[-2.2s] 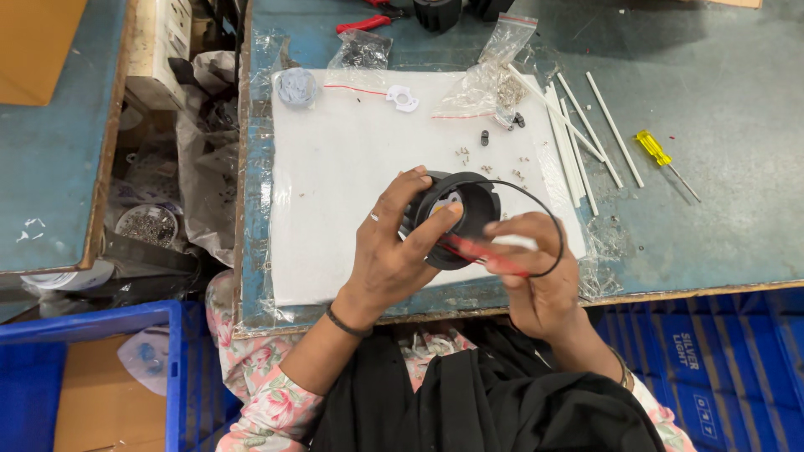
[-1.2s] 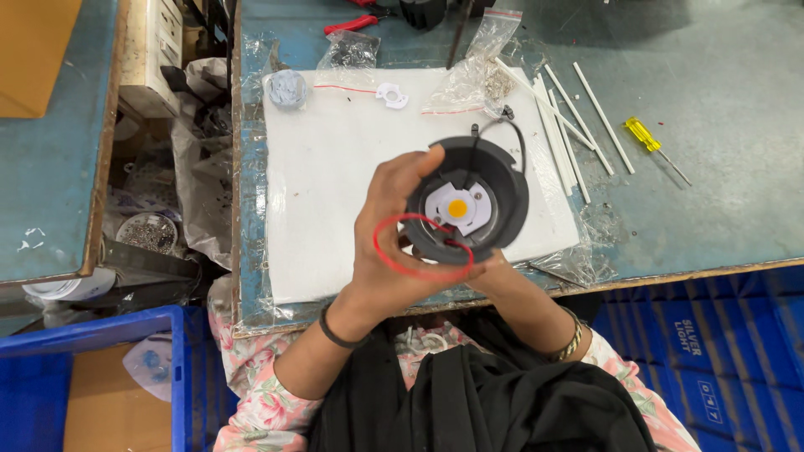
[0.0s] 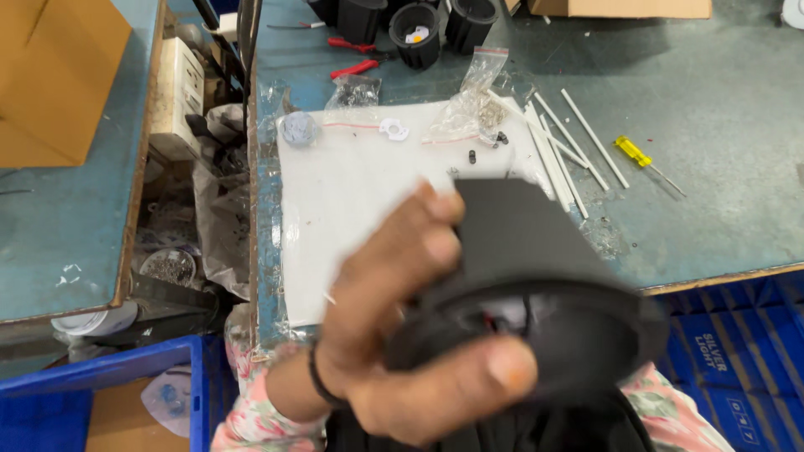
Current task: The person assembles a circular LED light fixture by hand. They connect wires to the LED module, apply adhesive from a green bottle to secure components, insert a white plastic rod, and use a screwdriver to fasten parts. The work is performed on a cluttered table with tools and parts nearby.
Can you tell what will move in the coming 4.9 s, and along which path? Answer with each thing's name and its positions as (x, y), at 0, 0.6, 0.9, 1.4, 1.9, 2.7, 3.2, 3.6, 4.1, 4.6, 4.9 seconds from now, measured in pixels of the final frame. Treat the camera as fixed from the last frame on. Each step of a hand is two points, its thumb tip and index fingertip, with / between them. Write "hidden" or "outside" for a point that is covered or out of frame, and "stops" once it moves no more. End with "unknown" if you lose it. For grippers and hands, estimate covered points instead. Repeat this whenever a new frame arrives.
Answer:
black finned LED housing with red and black wires: (521, 301) (366, 163) (381, 207) (414, 242) (420, 250) (419, 253) (413, 235) (418, 244) (424, 246) (479, 245) (439, 196)
left hand: (508, 320)/(511, 359) (395, 190)/(348, 139) (421, 239)/(364, 188) (423, 269)/(411, 242) (432, 280)/(405, 224) (427, 287)/(418, 231) (418, 273)/(395, 244) (426, 281)/(412, 239) (417, 286)/(427, 243) (443, 278)/(456, 242) (430, 253)/(428, 214)
right hand: (380, 295)/(380, 289) (450, 244)/(447, 213) (441, 253)/(439, 241) (517, 251)/(514, 237) (423, 272)/(419, 243) (409, 306)/(424, 239) (418, 296)/(431, 229) (422, 290)/(430, 245) (475, 263)/(471, 200) (473, 239)/(460, 202) (471, 235)/(457, 218)

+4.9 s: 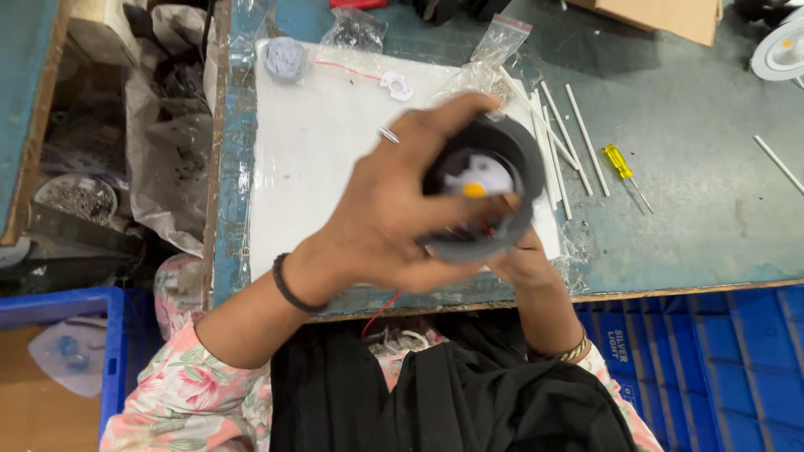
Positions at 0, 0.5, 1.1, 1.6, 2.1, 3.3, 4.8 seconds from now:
black finned LED housing with red and black wires: (477, 188) (487, 222) (509, 229) (461, 165) (506, 231) (432, 246) (448, 238)
thin white plastic tube: (567, 138) (567, 138) (567, 138) (567, 138) (567, 138) (567, 138) (653, 163)
left hand: (485, 254)/(497, 211) (489, 259)/(500, 221) (485, 268)/(511, 230) (482, 217)/(478, 179) (481, 261)/(481, 229) (440, 204)/(444, 194) (453, 188)/(447, 197)
right hand: (485, 234)/(470, 213) (509, 220)/(501, 215) (513, 220)/(510, 176) (485, 237)/(472, 231) (463, 227)/(481, 189) (513, 216)/(446, 245) (604, 184)/(619, 160)

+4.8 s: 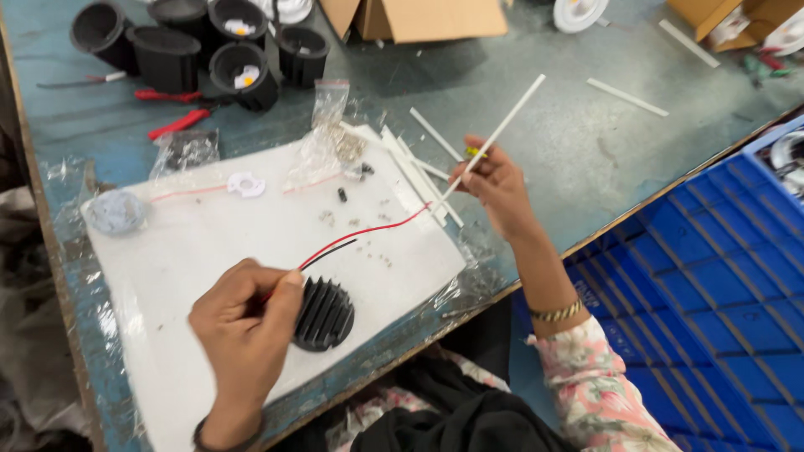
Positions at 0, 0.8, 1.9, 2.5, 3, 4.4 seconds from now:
black finned LED housing with red and black wires: (322, 314) (338, 304) (307, 314) (302, 315) (304, 328) (329, 334)
thin white plastic tube: (490, 142) (564, 208) (475, 223) (465, 231) (434, 183) (302, 286)
left hand: (293, 273)/(292, 284) (372, 303)/(364, 315) (381, 298)/(375, 305) (389, 294)/(384, 296) (299, 263)/(290, 217) (364, 351)/(326, 284)
right hand: (467, 174)/(468, 147) (493, 229)/(500, 212) (452, 241)/(452, 230) (429, 255)/(434, 238) (335, 203)/(349, 189) (332, 292)/(321, 283)

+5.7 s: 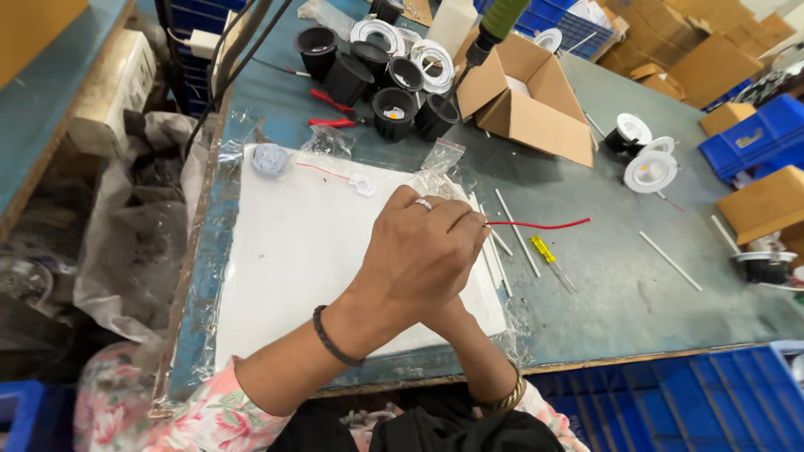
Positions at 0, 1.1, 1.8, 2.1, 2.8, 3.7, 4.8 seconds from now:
black finned LED housing with red and black wires: hidden (429, 298) (409, 295) (402, 290) (363, 274) (375, 275) (381, 269)
thin white plastic tube: hidden hidden (452, 324) (429, 322) (267, 262) (277, 244) (293, 228)
left hand: (486, 228)/(475, 227) (492, 222)/(486, 215) (432, 358)/(434, 281) (399, 323)/(395, 272) (324, 264)/(349, 258) (330, 267)/(350, 267) (345, 253)/(359, 261)
right hand: (387, 275)/(400, 234) (394, 316)/(387, 272) (391, 322)/(388, 270) (387, 320)/(388, 266) (389, 288)/(388, 265) (373, 315)/(375, 256) (379, 326)/(403, 259)

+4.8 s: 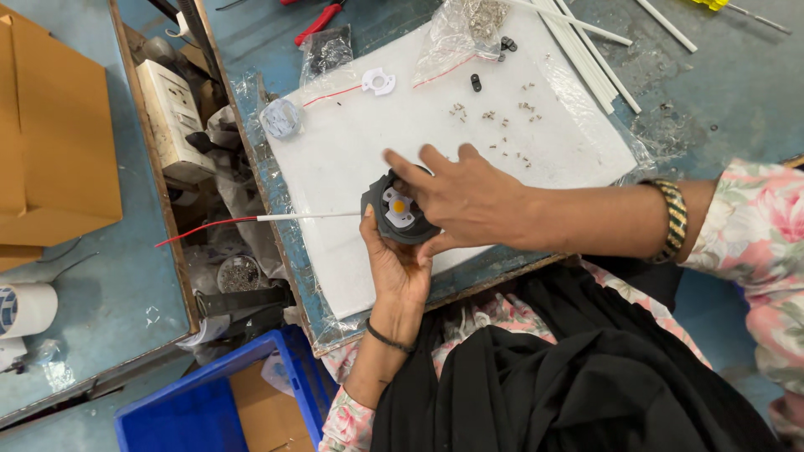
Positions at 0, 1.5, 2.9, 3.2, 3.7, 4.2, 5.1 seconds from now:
black finned LED housing with red and black wires: (402, 207) (408, 212) (405, 191) (411, 199) (407, 198) (416, 198) (413, 215)
thin white plastic tube: (309, 216) (312, 224) (437, 229) (450, 235) (460, 228) (461, 239) (457, 252)
small black cable clamp: (509, 44) (509, 44) (509, 44) (509, 44) (509, 44) (509, 44) (494, 28)
left hand: (366, 208)/(399, 194) (371, 219)/(400, 204) (425, 216)/(383, 176) (435, 227)/(410, 185) (431, 221)/(400, 180) (437, 228)/(411, 179) (438, 244)/(415, 199)
right hand: (431, 263)/(425, 179) (417, 264)/(408, 196) (489, 222)/(470, 212) (527, 276)/(502, 292) (528, 298)/(551, 313) (519, 311)/(542, 318) (486, 38)/(488, 35)

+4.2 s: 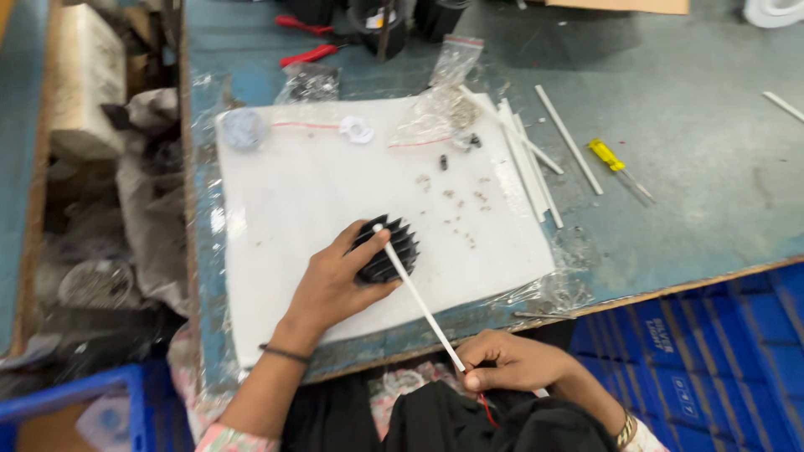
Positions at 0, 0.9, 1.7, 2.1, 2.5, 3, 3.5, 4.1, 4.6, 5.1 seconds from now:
black finned LED housing with red and black wires: (384, 249) (380, 265) (380, 269) (376, 273) (387, 272) (385, 266) (384, 265) (385, 268) (386, 273) (394, 271)
thin white plastic tube: (421, 300) (418, 312) (425, 314) (422, 315) (430, 315) (428, 312) (431, 317) (431, 316) (432, 325) (443, 325)
small black cable clamp: (475, 141) (476, 123) (374, 238) (380, 237) (386, 235) hidden hidden hidden hidden hidden
left hand: (395, 283)/(386, 228) (395, 299)/(390, 250) (388, 305)/(381, 255) (371, 247)/(372, 232) (378, 249)/(378, 237) (377, 246)/(375, 240) (380, 245)/(375, 240) (379, 245)/(376, 241) (379, 250)/(375, 248) (396, 230)/(384, 208)
right hand: (467, 383)/(479, 392) (473, 129)/(475, 127) (391, 243)/(380, 237) (399, 245)/(379, 240) (406, 245)/(394, 237) (436, 168)/(433, 162) (422, 172)/(426, 166) (425, 182)/(425, 176) outside outside/(370, 8)

